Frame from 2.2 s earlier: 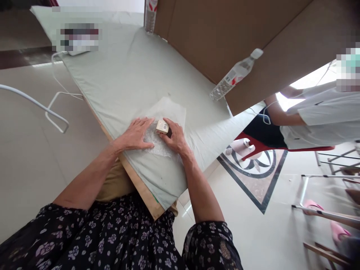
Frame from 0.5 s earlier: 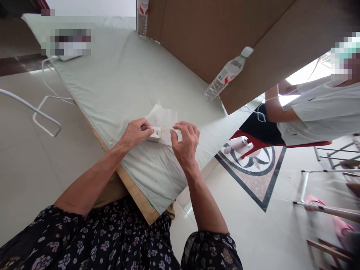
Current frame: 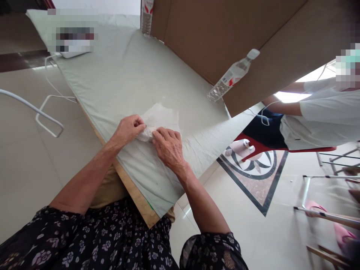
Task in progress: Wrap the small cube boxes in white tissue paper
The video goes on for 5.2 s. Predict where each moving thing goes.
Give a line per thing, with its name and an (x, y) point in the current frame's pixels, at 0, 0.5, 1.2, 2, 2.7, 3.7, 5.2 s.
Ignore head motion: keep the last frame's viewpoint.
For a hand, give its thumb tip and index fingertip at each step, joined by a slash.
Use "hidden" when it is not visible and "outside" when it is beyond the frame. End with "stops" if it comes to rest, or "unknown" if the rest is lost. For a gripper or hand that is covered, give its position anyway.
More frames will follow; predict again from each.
white tissue paper sheet: (157, 124) (157, 121) (156, 119) (162, 122) (168, 129) (165, 123) (162, 125)
left hand: (145, 126)/(143, 127) (139, 129)/(132, 132) (144, 129)/(140, 129) (149, 126)/(146, 126) (155, 134)/(157, 130) (159, 134)/(162, 133) (154, 136)/(161, 124)
right hand: (154, 139)/(151, 134) (152, 135)/(150, 132) (150, 133)/(150, 134) (152, 135)/(151, 132) (180, 139)/(186, 132) (163, 126)/(172, 117) unknown

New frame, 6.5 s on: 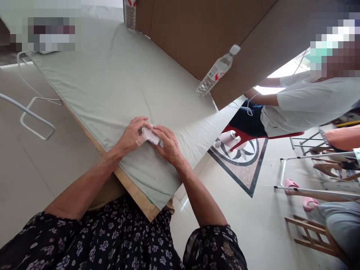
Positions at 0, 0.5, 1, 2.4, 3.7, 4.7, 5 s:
white tissue paper sheet: (150, 135) (150, 130) (152, 127) (152, 132) (148, 136) (148, 133) (151, 131)
left hand: (148, 134)/(150, 128) (154, 133)/(154, 123) (156, 130)/(152, 113) (152, 127)/(151, 116) (148, 125)/(150, 117) (146, 126)/(148, 119) (151, 133)/(151, 116)
right hand: (153, 141)/(150, 131) (157, 127)/(157, 129) (152, 136)/(157, 120) (153, 116)/(153, 109) (150, 136)/(150, 129) (152, 129)/(152, 133) (159, 118)/(156, 121)

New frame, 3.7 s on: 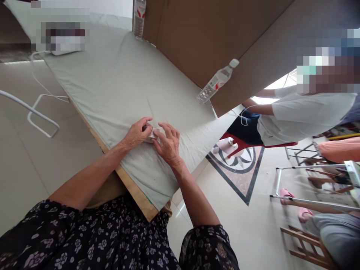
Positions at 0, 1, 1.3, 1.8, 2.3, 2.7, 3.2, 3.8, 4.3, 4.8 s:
small cream cube box: (151, 137) (150, 134) (152, 133) (153, 136) (152, 135) (156, 136) (156, 136) (156, 136) (175, 129) (191, 130)
white tissue paper sheet: (151, 137) (150, 134) (153, 133) (159, 127) (158, 124) (160, 128) (159, 125) (163, 130) (156, 131) (159, 126)
left hand: (151, 127)/(153, 119) (149, 128)/(151, 121) (154, 135)/(154, 119) (157, 132)/(157, 120) (156, 132)/(157, 123) (146, 125)/(144, 127) (138, 122)/(140, 117) (148, 135)/(148, 134) (145, 139)/(141, 142) (148, 144)/(150, 133)
right hand: (152, 138)/(153, 131) (155, 131)/(154, 135) (162, 121)/(159, 124) (173, 96)/(172, 101) (160, 125)/(164, 127) (176, 123)/(175, 126) (178, 127)/(178, 124) (160, 150)/(157, 148) (170, 134)/(176, 126) (163, 140)/(165, 129)

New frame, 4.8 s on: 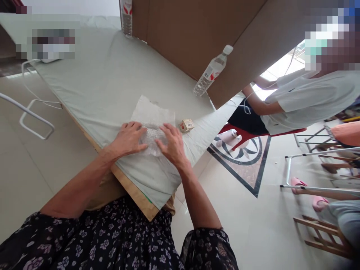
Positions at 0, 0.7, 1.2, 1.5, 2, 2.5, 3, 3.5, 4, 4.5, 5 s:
small cream cube box: (187, 125) (187, 125) (179, 124) (154, 133) (154, 131) (154, 130) (154, 129) (153, 130) (154, 130) (154, 133) (155, 136)
left hand: (145, 144)/(146, 133) (149, 142)/(152, 133) (147, 145)/(149, 124) (147, 146)/(149, 122) (147, 145)/(149, 122) (147, 145)/(149, 121) (147, 145)/(149, 121) (140, 157)/(147, 140) (151, 128)/(148, 129) (153, 130)/(147, 133) (153, 130)/(149, 133)
right hand: (159, 138)/(160, 127) (160, 139)/(162, 131) (173, 130)/(178, 119) (152, 139)/(149, 126) (151, 138)/(151, 123) (155, 128)/(156, 125) (154, 134)/(152, 122) (160, 152)/(156, 148) (161, 127)/(162, 130) (159, 130)/(161, 134) (160, 132)/(161, 136)

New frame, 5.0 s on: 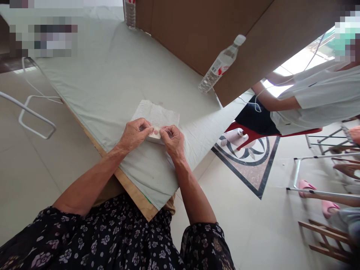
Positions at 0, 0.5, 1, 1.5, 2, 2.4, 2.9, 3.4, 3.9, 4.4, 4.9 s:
white tissue paper sheet: (156, 121) (157, 121) (155, 121) (153, 121) (158, 120) (162, 121) (164, 127) (164, 125) (163, 122) (159, 121) (159, 120)
left hand: (153, 128)/(149, 131) (153, 128)/(149, 130) (137, 125)/(135, 121) (139, 127)/(131, 126) (145, 127)/(141, 128) (145, 136)/(153, 135) (151, 134)/(155, 131) (153, 133)/(155, 133) (153, 134)/(156, 134) (153, 136)/(157, 129) (156, 133)/(155, 128)
right hand: (161, 130)/(163, 134) (161, 135)/(158, 133) (146, 134)/(148, 132) (145, 134)/(148, 133) (145, 132)/(147, 123) (155, 139)/(151, 123) (177, 139)/(180, 132) (166, 132)/(180, 124) (164, 131)/(174, 116) (159, 135)/(158, 120) (162, 138)/(159, 118)

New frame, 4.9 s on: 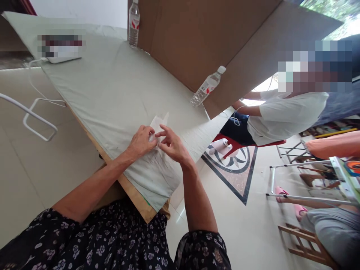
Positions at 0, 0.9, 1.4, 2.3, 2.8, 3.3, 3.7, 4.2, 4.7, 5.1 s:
small cream cube box: hidden hidden hidden (149, 143) (148, 143) (150, 143) (150, 137) stops
white tissue paper sheet: (158, 127) (158, 128) (155, 135) (151, 138) (149, 138) (150, 140) (150, 137) stops
left hand: (155, 139)/(154, 134) (155, 141)/(156, 138) (155, 140)/(152, 126) (151, 142)/(153, 130) (151, 137)/(149, 124) (152, 136)/(149, 123) (149, 131)/(148, 122) (146, 132)/(147, 122) (147, 132)/(147, 121) (146, 135)/(146, 121)
right hand: (160, 143)/(159, 126) (158, 125)/(160, 126) (158, 136)/(155, 136) (154, 137)/(153, 135) (153, 138)/(155, 129) (153, 125)/(153, 120) (152, 132)/(148, 134) (153, 143)/(156, 131) (147, 142)/(150, 127) (147, 141)/(152, 128)

